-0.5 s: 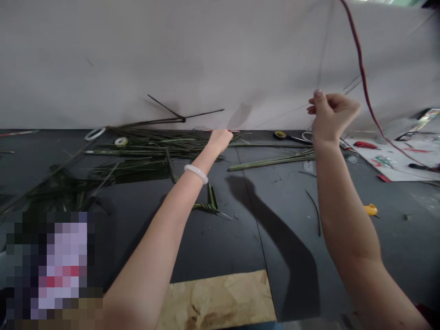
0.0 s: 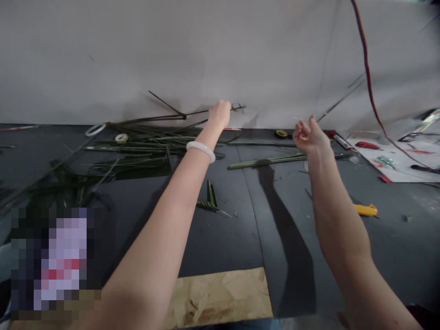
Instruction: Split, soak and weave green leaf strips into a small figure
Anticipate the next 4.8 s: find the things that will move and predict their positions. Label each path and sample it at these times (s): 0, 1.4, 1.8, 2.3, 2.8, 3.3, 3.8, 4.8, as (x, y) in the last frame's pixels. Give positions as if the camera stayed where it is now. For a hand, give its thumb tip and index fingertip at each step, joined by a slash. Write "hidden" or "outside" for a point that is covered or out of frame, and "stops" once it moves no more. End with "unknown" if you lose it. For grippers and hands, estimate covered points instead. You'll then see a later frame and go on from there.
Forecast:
bundle of long green leaf strips: (287, 159) (277, 165) (280, 160) (284, 154) (272, 166) (270, 168) (266, 165) (253, 177)
left hand: (228, 116)/(229, 110) (216, 161)/(215, 158) (219, 163)/(218, 158) (221, 164)/(220, 157) (225, 157)/(223, 155) (228, 159)/(225, 157) (223, 155)/(220, 148) (215, 176)/(211, 171)
right hand: (308, 113)/(297, 126) (236, 164)/(235, 163) (237, 158)/(236, 160) (241, 155)/(237, 156) (241, 150)/(240, 153) (240, 151)/(239, 150) (240, 147)/(236, 150) (231, 161)/(234, 169)

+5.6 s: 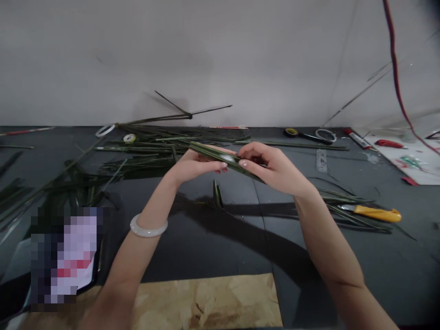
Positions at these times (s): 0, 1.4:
bundle of long green leaf strips: (261, 177) (271, 180)

